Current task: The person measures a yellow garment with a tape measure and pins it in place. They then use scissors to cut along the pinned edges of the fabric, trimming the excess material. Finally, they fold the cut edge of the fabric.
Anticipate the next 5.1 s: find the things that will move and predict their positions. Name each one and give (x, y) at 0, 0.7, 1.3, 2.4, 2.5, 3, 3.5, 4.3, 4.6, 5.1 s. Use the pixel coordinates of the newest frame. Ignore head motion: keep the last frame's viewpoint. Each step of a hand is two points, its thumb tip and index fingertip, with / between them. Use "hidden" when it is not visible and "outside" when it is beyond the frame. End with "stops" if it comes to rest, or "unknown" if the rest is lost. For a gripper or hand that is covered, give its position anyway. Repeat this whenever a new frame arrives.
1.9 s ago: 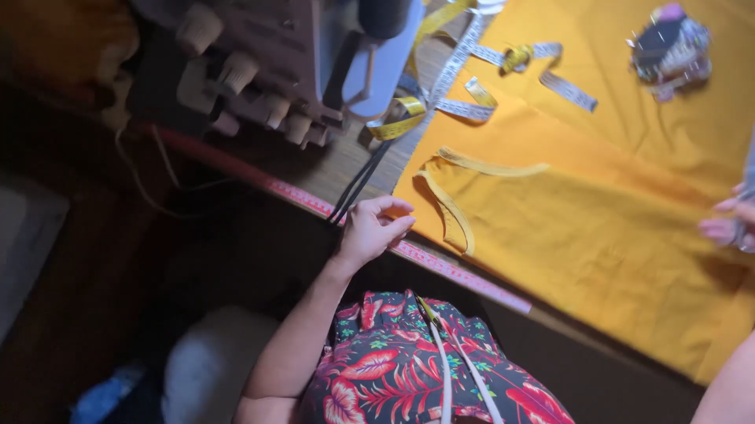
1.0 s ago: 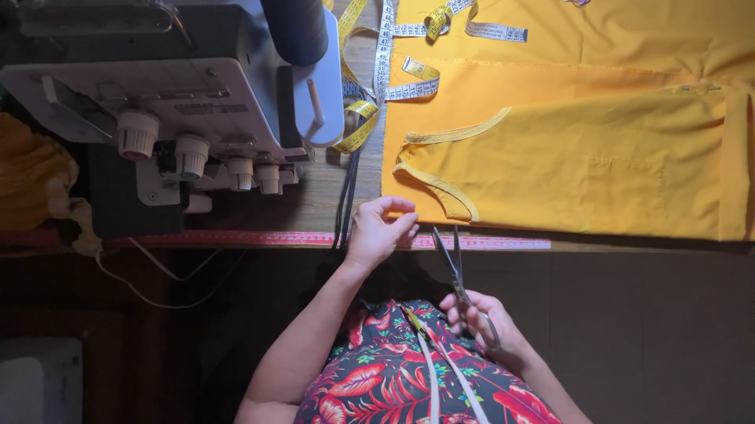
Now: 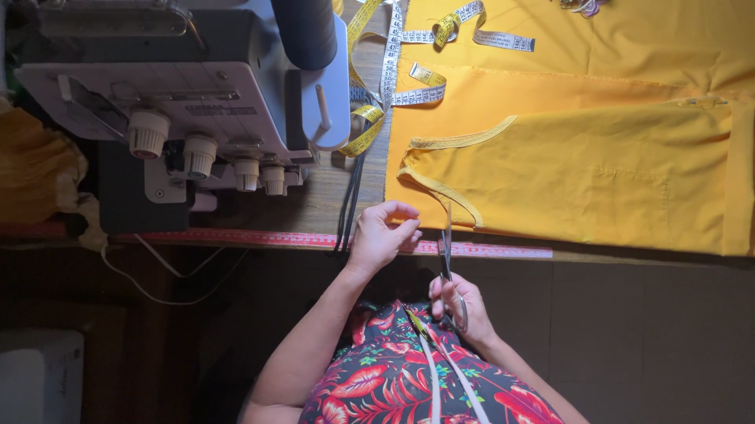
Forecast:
metal scissors: (448, 269) (434, 271) (456, 295) (449, 266) (449, 265) (451, 260) (457, 256) (471, 234) (473, 228) (475, 221)
left hand: (418, 223)/(420, 214) (451, 269)/(453, 271) (412, 226)/(418, 220) (433, 222)/(431, 221) (433, 222)/(431, 220) (432, 221)/(431, 221) (437, 227)/(431, 224) (428, 219)/(432, 221) (422, 217)/(429, 221) (422, 217)/(426, 221)
right hand: (446, 279)/(430, 293) (431, 302)/(456, 315) (464, 335)/(444, 329) (439, 293)/(438, 300) (439, 292)/(439, 301) (447, 291)/(442, 296) (452, 282)/(451, 286) (474, 267)/(487, 275) (484, 261)/(496, 265) (492, 251)/(502, 252)

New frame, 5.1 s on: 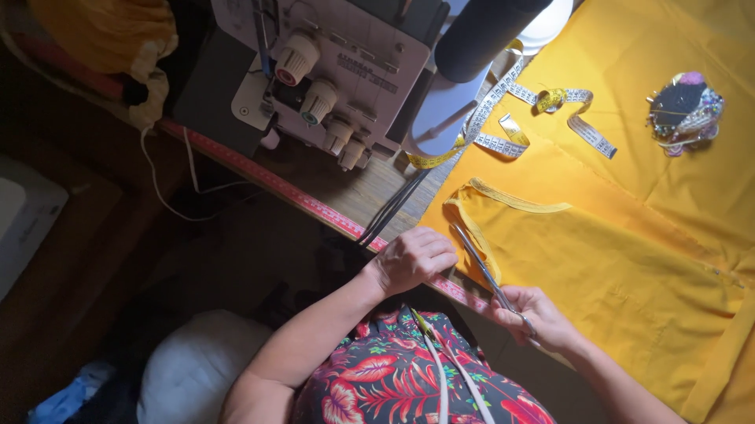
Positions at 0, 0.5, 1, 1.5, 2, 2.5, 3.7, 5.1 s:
metal scissors: (490, 280) (489, 269) (487, 257) (483, 253) (479, 249) (475, 247) (395, 259) (401, 237)
small yellow fabric scrap: hidden hidden hidden hidden (432, 223) (430, 221) (420, 242) (420, 242)
left hand: (450, 254)/(453, 259) (450, 253)/(453, 258) (451, 252)/(457, 256) (450, 248)/(456, 254) (448, 246)/(454, 255) (446, 246)/(453, 254) (381, 233)/(370, 231) (425, 190)/(449, 184)
right hand: (493, 315)/(499, 319) (493, 309)/(503, 309) (492, 295)/(504, 295) (488, 291)/(502, 290) (479, 288)/(491, 284) (473, 284)/(485, 280) (378, 275)/(362, 282) (379, 231)/(364, 247)

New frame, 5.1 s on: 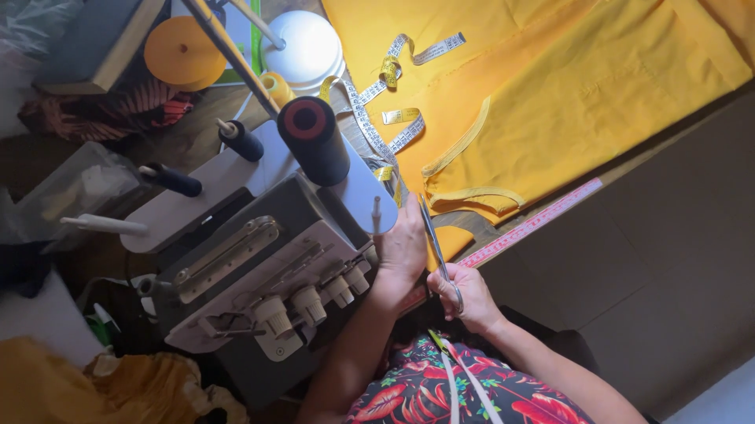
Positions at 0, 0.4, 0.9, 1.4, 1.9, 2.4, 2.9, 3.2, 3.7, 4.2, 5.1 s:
metal scissors: (439, 257) (446, 246) (454, 241) (467, 235) (463, 232) (467, 222) (461, 226) (459, 211) (451, 209) (449, 201) outside
left hand: (410, 215)/(415, 193) (418, 199)/(415, 208) (412, 195)/(410, 206) (416, 200)/(419, 208) (413, 199)/(415, 207) (417, 199)/(419, 207) (417, 201)/(417, 208) (415, 200)/(418, 206) (414, 200)/(416, 208) (413, 201)/(414, 207) (606, 151)/(603, 124)
right hand: (425, 274)/(431, 292) (425, 277)/(433, 294) (424, 278)/(432, 294) (421, 262)/(425, 283) (417, 265)/(429, 285) (417, 250)/(427, 273) (416, 253)/(425, 272) (417, 236)/(424, 259) (412, 239)/(425, 263) (413, 228)/(421, 252) (697, 290)/(689, 284)

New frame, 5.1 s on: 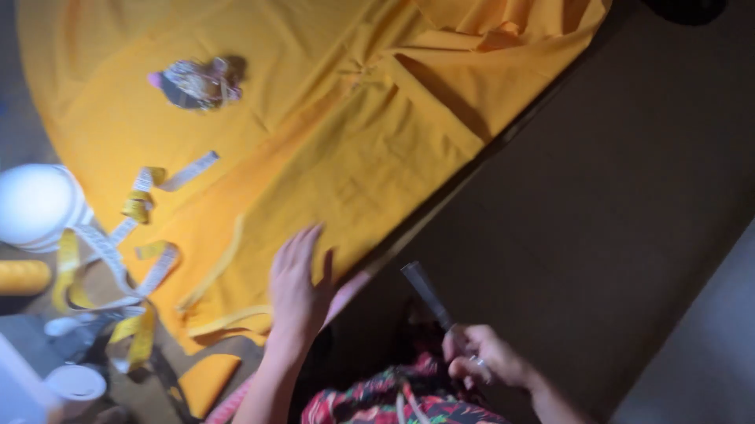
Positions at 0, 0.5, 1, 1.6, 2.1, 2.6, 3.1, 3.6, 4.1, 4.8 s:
metal scissors: (442, 316) (553, 273) (544, 155) (483, 2) (388, 15) stops
yellow and white tape measure: (124, 241) (124, 241) (124, 241) (124, 241) (137, 223) (90, 256) (172, 151) (210, 206) (260, 117) (342, 138)
left hand: (328, 253)/(317, 230) (448, 101)/(406, 70) (466, 102)/(410, 68) (386, 108)/(360, 98) (198, 154)/(189, 123) (231, 126)/(212, 121) (170, 221)/(69, 221) (234, 304)/(193, 303) (202, 298)/(186, 290) (245, 271)/(227, 266)
right hand: (444, 372)/(451, 360) (540, 313)/(540, 314) (535, 232)/(542, 224) (477, 42)/(475, 27) (418, 94)/(413, 67) (219, 146)/(177, 114) (150, 83)/(132, 69) (191, 83)/(182, 78) unknown

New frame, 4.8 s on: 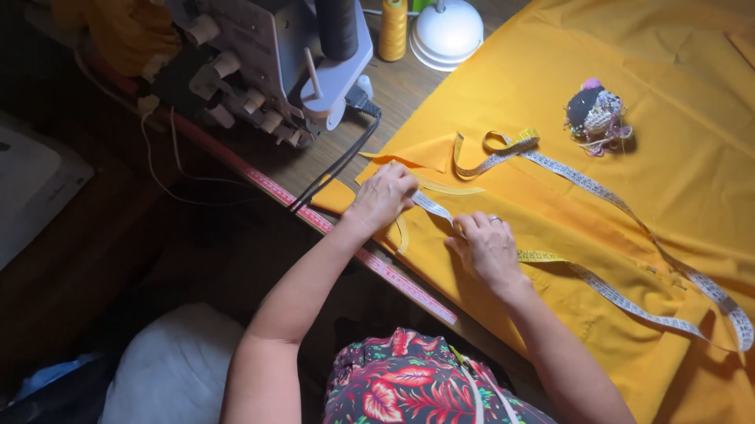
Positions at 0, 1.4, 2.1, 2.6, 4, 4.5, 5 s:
yellow and white tape measure: (578, 269) (521, 263) (549, 283) (548, 285) (533, 280) stops
left hand: (413, 204)/(414, 189) (382, 171)/(376, 168) (376, 170)/(364, 164) (375, 171)/(361, 169) (371, 168)/(356, 162) (375, 170)/(364, 167) (375, 169)/(362, 169)
right hand: (452, 243)/(457, 226) (524, 270)/(527, 274) (665, 348)/(674, 359) (666, 352)/(671, 357) (663, 351)/(676, 362) (662, 352)/(670, 355) (670, 357)/(679, 362)

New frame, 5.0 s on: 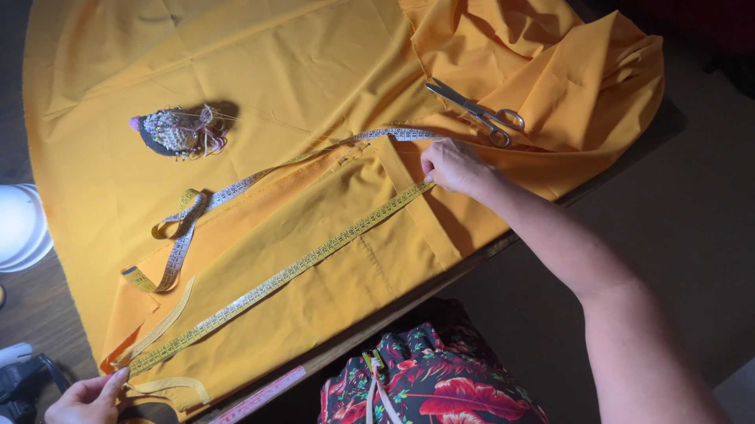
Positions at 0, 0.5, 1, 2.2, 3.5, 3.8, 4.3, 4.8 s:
yellow and white tape measure: (324, 251) (327, 249) (329, 249) (328, 248) (327, 249) (325, 250) (322, 253) (305, 263)
right hand: (426, 179)/(430, 177) (429, 179)/(428, 173) (431, 179)/(430, 175) (431, 179)/(429, 176) (413, 188)/(428, 173) (409, 197)/(426, 171) (407, 197)/(426, 171) (391, 189)/(383, 191)

